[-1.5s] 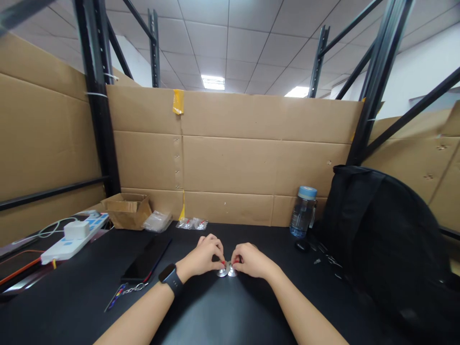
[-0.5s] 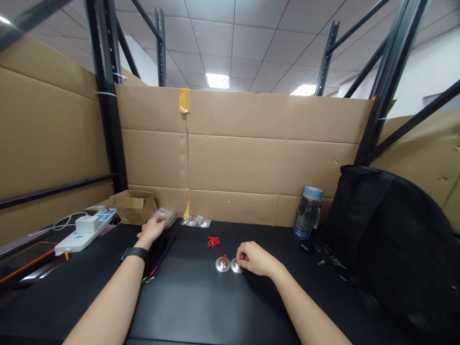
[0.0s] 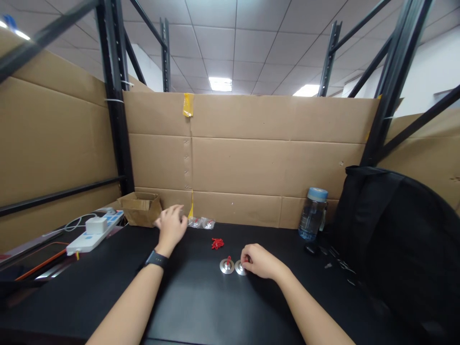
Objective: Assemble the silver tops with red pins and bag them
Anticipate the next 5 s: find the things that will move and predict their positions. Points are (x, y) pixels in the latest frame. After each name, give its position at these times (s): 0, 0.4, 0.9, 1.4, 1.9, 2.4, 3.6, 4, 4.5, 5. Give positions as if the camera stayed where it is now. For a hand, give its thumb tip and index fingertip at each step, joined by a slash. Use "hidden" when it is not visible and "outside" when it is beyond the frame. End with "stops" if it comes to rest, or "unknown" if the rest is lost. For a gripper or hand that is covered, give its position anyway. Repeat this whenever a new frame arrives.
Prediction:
silver top with red pin: (227, 266) (227, 266) (226, 269) (231, 256) (233, 239) (236, 241) (256, 231) (249, 238) (252, 250) (251, 260)
silver top with red pin: (241, 267) (241, 269) (241, 268) (236, 259) (236, 239) (237, 241) (258, 231) (252, 238) (254, 251) (252, 261)
small clear plastic bag: (161, 219) (242, 238) (242, 238) (242, 238) hidden hidden (241, 246) stops
left hand: (184, 217)/(185, 208) (237, 253)/(243, 248) (228, 264)/(227, 268) (228, 249)/(229, 253) (231, 237)/(232, 241) (233, 238)/(233, 241) (237, 270)/(240, 263) (233, 263)/(236, 250) (232, 272)/(243, 270) (231, 279)/(245, 273)
right hand: (247, 265)/(244, 268) (248, 265)/(245, 267) (248, 267)/(245, 268) (244, 255)/(242, 257) (238, 240)/(239, 243) (238, 239)/(236, 231) (258, 230)/(257, 224) (251, 247)/(246, 236) (252, 261)/(249, 253) (250, 274)/(249, 266)

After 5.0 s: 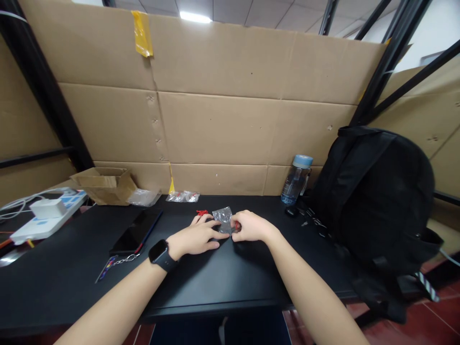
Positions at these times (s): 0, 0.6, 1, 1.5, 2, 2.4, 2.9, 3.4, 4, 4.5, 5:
silver top with red pin: (236, 227) (230, 226) (225, 226) (223, 224) (223, 219) (224, 216) (226, 225) (226, 228) (224, 213) (220, 204) (198, 202)
silver top with red pin: (237, 227) (232, 226) (227, 225) (225, 224) (223, 219) (226, 216) (228, 225) (227, 228) (225, 213) (220, 204) (198, 202)
small clear plastic bag: (224, 219) (222, 219) (222, 221) (221, 221) (222, 224) (224, 216) (226, 225) (225, 228) (223, 212) (218, 204) (196, 201)
left hand: (217, 245)/(230, 239) (215, 245)/(229, 240) (214, 245)/(228, 241) (212, 245)/(228, 241) (210, 228)/(218, 222) (214, 220)/(213, 221) (214, 225)/(218, 213) (222, 233)/(224, 225) (219, 215)/(218, 215) (212, 210)/(210, 206) (194, 204)/(191, 198)
right hand: (235, 239)/(235, 232) (232, 236)/(228, 230) (230, 231)/(228, 220) (226, 223)/(225, 215) (234, 222)/(229, 219) (234, 222)/(234, 222) (238, 224)/(228, 220) (231, 229)/(226, 226) (227, 220)/(226, 209) (230, 213)/(232, 201) (237, 212)/(236, 200)

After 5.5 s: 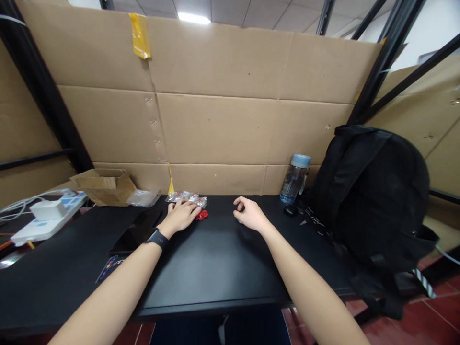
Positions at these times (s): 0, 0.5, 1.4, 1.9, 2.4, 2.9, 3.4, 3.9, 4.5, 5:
silver top disc: hidden hidden (241, 217) (239, 210) (225, 207) (218, 211) stops
small red pin: hidden hidden hidden (205, 207) (213, 208) (214, 209) (216, 210) stops
left hand: (200, 209)/(201, 209) (204, 206)/(206, 204) (204, 214)/(206, 216) (207, 209)/(209, 209) (213, 209)/(214, 209) (212, 207)/(214, 207) (214, 209)/(216, 211) (216, 210)/(217, 212) (215, 208)/(216, 210) (217, 213)/(217, 215)
right hand: (236, 213)/(235, 207) (237, 215)/(235, 209) (244, 223)/(238, 213) (240, 218)/(236, 208) (227, 216)/(226, 201) (218, 220)/(221, 202) (216, 221)/(221, 208) (215, 222)/(221, 209) (222, 208)/(219, 211) (219, 215)/(221, 218)

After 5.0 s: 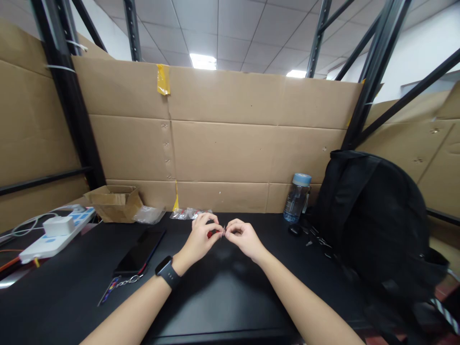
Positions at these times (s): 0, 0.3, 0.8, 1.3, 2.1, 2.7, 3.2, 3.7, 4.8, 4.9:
silver top disc: (224, 231) (227, 230) (225, 238) (234, 256) stops
small red pin: (224, 231) (227, 230) (223, 241) (234, 251) stops
silver top disc: hidden hidden hidden hidden (246, 236) (240, 230) (224, 228) stops
small red pin: hidden hidden hidden hidden (210, 233) (216, 232) (221, 228) stops
left hand: (222, 231)/(222, 234) (222, 234)/(227, 224) (224, 247)/(223, 234) (207, 251)/(212, 231) (209, 232)/(208, 234) (215, 232)/(217, 233) (221, 229)/(221, 232) stops
right hand: (225, 234)/(226, 237) (228, 233)/(228, 236) (227, 241)/(227, 241) (233, 252)/(234, 250) (248, 242)/(243, 234) (241, 237)/(237, 229) (224, 238)/(224, 223) stops

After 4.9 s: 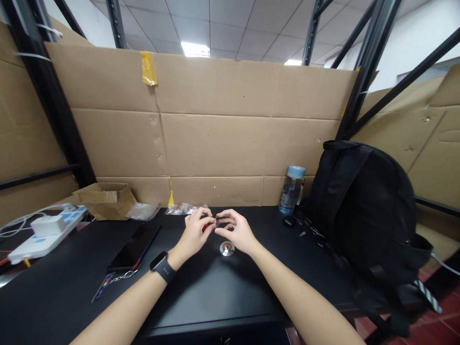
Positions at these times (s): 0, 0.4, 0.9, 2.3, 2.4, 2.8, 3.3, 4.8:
silver top disc: (227, 248) (227, 248) (227, 248) (228, 249) (228, 248) (223, 231) (219, 221) (225, 220)
small red pin: (228, 246) (228, 246) (228, 246) (231, 241) (232, 241) (227, 229) (221, 221) (230, 221)
silver top disc: (216, 223) (216, 224) (218, 222) (210, 246) (210, 246) (218, 231) (217, 221) (224, 220)
left hand: (213, 224)/(215, 227) (213, 224)/(215, 226) (213, 223)/(216, 225) (207, 239)/(209, 244) (208, 238)/(209, 243) (210, 228)/(213, 231) (213, 220)/(215, 223) (144, 210)/(144, 210)
right hand: (216, 232)/(220, 218) (215, 233)/(219, 220) (220, 225)/(220, 228) (236, 244)/(230, 248) (236, 244)/(231, 248) (231, 228)/(229, 231) (221, 222)/(222, 224) (223, 222)/(224, 211)

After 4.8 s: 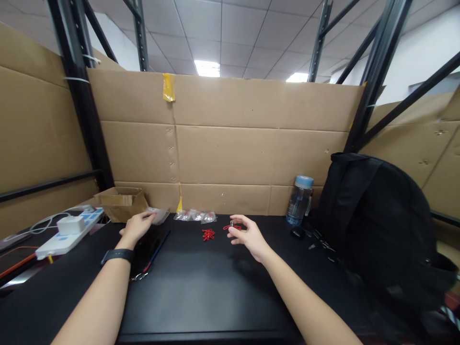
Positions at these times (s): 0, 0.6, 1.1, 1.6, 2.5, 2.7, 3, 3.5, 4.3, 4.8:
silver top disc: (233, 227) (232, 228) (240, 220) (245, 219) (244, 248) (238, 244) (236, 243) (235, 239) stops
small red pin: (238, 228) (237, 228) (245, 221) (250, 219) (246, 247) (241, 243) (237, 242) (236, 240) (235, 237) (234, 237)
silver top disc: (231, 227) (231, 228) (238, 220) (243, 219) (242, 248) (237, 244) (235, 243) (233, 239) stops
small red pin: (226, 228) (226, 229) (233, 221) (239, 220) (235, 235) (234, 238) (232, 243) (233, 242) stops
small clear plastic bag: (157, 215) (154, 214) (152, 215) (224, 235) (232, 241) (231, 241) (230, 241) (232, 249) (239, 242) (236, 245)
left hand: (155, 214)/(154, 214) (148, 215)/(146, 214) (177, 208)/(181, 201) (226, 256)/(236, 252) (226, 266)/(238, 261) (225, 267)/(238, 262) (225, 268)/(238, 262) (221, 260)/(235, 263) (227, 250)/(231, 248) (225, 251)/(231, 244)
right hand: (231, 229)/(231, 218) (230, 229)/(231, 219) (236, 224)/(237, 213) (241, 224)/(242, 211) (243, 264)/(244, 255) (240, 260)/(239, 251) (238, 252)/(236, 241) (236, 241)/(236, 232) (247, 234)/(236, 232) (249, 237)/(237, 232)

